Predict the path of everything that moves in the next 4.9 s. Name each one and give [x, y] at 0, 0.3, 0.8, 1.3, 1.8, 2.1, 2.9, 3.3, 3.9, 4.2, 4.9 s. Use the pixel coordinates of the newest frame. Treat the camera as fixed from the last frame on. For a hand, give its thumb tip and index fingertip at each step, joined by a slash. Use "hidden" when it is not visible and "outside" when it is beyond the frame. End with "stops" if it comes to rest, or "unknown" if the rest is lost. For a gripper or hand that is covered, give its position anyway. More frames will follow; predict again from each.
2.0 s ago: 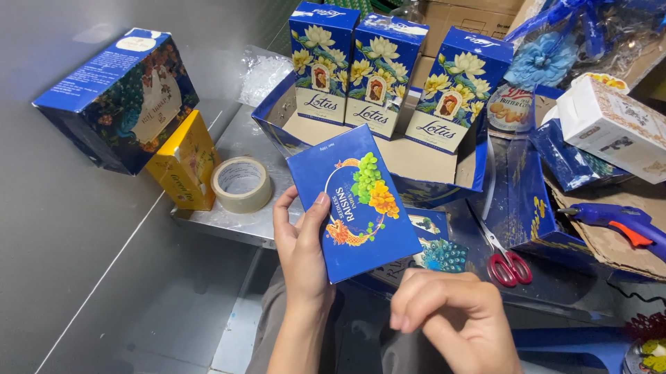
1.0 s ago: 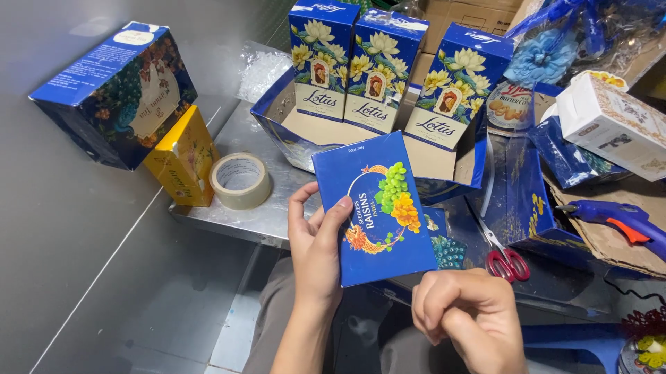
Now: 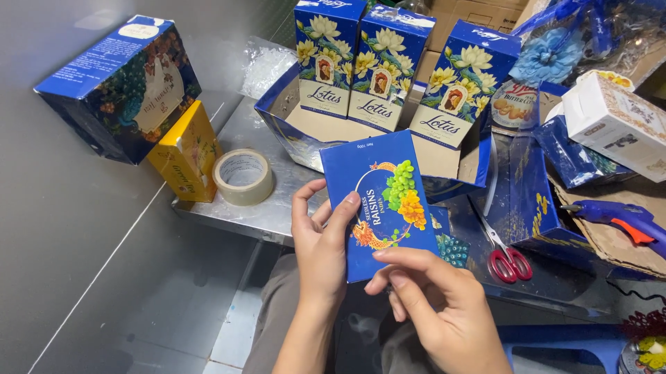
blue raisins box with grape picture: [379, 206] [378, 206] [375, 206] [367, 203] [368, 203] [369, 199] [365, 200] [364, 200] [363, 200] [367, 202] [370, 204]
left hand: [353, 198]/[328, 188] [352, 197]/[327, 189] [349, 196]/[324, 189] [340, 194]/[318, 188] [339, 194]/[317, 188] [340, 194]/[314, 191] [345, 194]/[314, 191] [344, 192]/[313, 191] [343, 192]/[313, 193] [345, 193]/[315, 194] [348, 196]/[320, 195]
right hand: [395, 273]/[376, 260] [440, 249]/[450, 252] [519, 250]/[435, 234] [456, 271]/[424, 223] [464, 249]/[435, 233] [359, 280]/[378, 244] [360, 276]/[362, 258] [359, 274]/[363, 257] [357, 274]/[360, 260] [358, 275]/[365, 266] [363, 278]/[368, 260]

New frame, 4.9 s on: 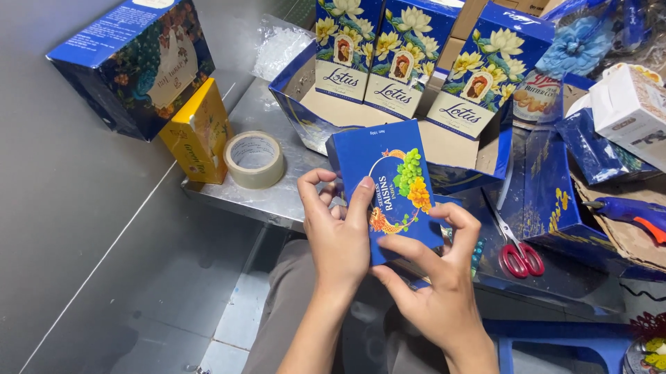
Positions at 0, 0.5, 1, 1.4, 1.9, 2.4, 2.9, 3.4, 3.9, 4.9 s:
blue raisins box with grape picture: [387, 192] [389, 194] [386, 194] [381, 192] [369, 187] [392, 178] [389, 174] [371, 175] [374, 181] [458, 221]
left hand: [365, 182]/[335, 181] [362, 178]/[338, 180] [362, 178]/[338, 182] [358, 175]/[337, 183] [342, 171]/[324, 181] [361, 170]/[334, 177] [356, 176]/[331, 188] [343, 176]/[317, 190] [330, 181]/[311, 176] [424, 243]/[400, 166]
right hand: [375, 267]/[382, 249] [373, 264]/[390, 252] [375, 263]/[391, 261] [374, 259]/[381, 254] [374, 252]/[375, 243] [378, 256]/[390, 240] [388, 251]/[389, 239] [374, 255]/[403, 243] [454, 219]/[454, 218] [454, 251]/[505, 200]

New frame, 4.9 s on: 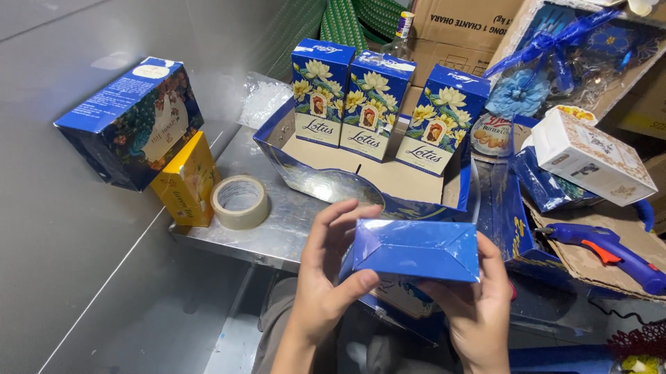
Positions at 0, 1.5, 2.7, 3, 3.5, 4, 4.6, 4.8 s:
blue raisins box with grape picture: [416, 252] [408, 252] [439, 231] [403, 253] [397, 258] [401, 255] [455, 236] [443, 240]
left hand: [380, 274]/[360, 207] [343, 235]/[340, 231] [383, 294]/[355, 280] [368, 244]/[365, 212] [352, 241]/[350, 217] [346, 243]/[350, 222] [377, 256]/[358, 215] [403, 268]/[388, 218]
right hand: [420, 280]/[461, 231] [415, 273]/[453, 255] [434, 264]/[489, 237] [423, 277]/[449, 248] [407, 282]/[442, 251] [415, 276]/[445, 246] [446, 264]/[460, 243] [463, 264]/[472, 231]

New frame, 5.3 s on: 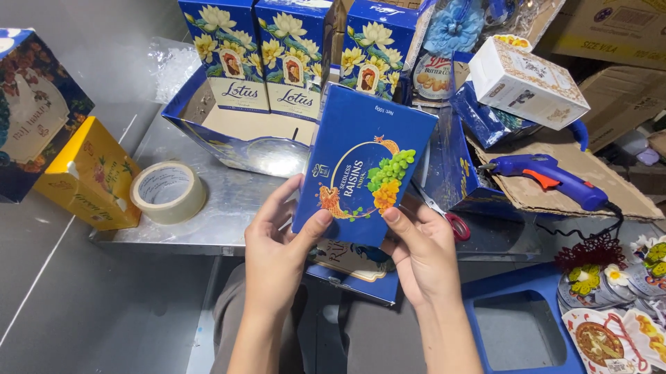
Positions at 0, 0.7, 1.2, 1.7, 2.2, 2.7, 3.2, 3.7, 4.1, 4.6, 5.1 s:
blue raisins box with grape picture: [362, 166] [341, 168] [346, 171] [345, 168] [342, 169] [356, 169] [357, 168] [368, 169] [376, 171] [378, 171] [400, 180]
left hand: [327, 213]/[305, 176] [307, 202]/[311, 188] [298, 204]/[319, 193] [299, 204]/[322, 193] [303, 203]/[320, 194] [328, 215]/[303, 185] [335, 217]/[300, 189] [367, 240]/[317, 198] [373, 240]/[314, 187] [368, 234]/[326, 191] [377, 239]/[340, 198]
right hand: [386, 209]/[387, 185] [386, 216]/[400, 205] [390, 222]/[411, 225] [388, 224]/[411, 223] [391, 217]/[416, 224] [382, 212]/[391, 179] [380, 211]/[383, 191] [393, 208]/[393, 190] [396, 207]/[386, 187] [395, 204]/[409, 169] [397, 207]/[416, 165]

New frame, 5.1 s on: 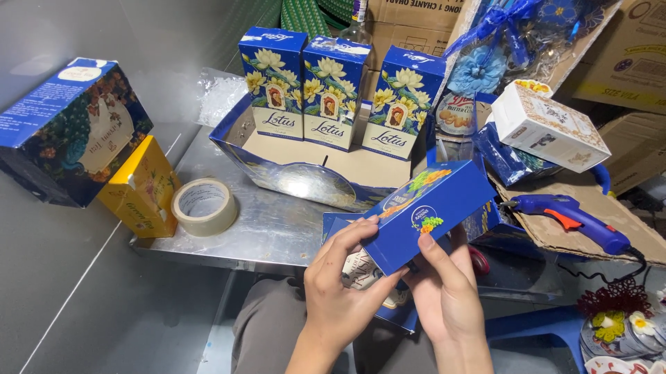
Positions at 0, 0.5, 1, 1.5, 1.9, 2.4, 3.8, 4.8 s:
blue raisins box with grape picture: [427, 213] [425, 213] [401, 218] [378, 238] [360, 247] [375, 249] [373, 247] [348, 215]
left hand: [403, 266]/[372, 226] [400, 264]/[370, 220] [343, 233]/[355, 221] [352, 236]/[320, 193] [353, 236]/[342, 205] [368, 246]/[348, 207] [357, 248]/[355, 218] [300, 217]/[263, 172]
right hand: [423, 238]/[440, 199] [428, 238]/[447, 201] [423, 236]/[455, 199] [396, 251]/[424, 207] [383, 253]/[400, 211] [385, 251]/[418, 211] [382, 250]/[414, 210] [355, 251]/[382, 223]

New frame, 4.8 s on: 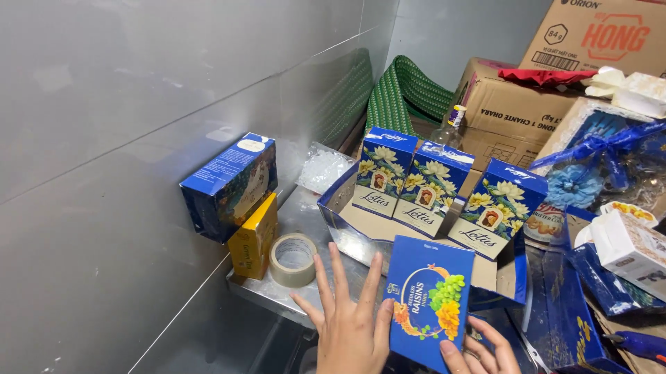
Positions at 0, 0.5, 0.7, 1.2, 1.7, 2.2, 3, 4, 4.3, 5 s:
blue raisins box with grape picture: [429, 301] [341, 246] [309, 234] [287, 226] stops
dark blue raisins box with cream label: [447, 366] [447, 366] [447, 366] [447, 366] [431, 347] [449, 351] [415, 330] [407, 316] [407, 317] [408, 332]
right hand: [439, 344]/[469, 321] [373, 256]/[400, 274] [296, 228]/[326, 230] [274, 245]/[288, 229] outside/[393, 316] [463, 301]/[460, 282] [437, 333]/[431, 318] [433, 340]/[431, 341] [434, 335]/[430, 346] [434, 336]/[428, 336]

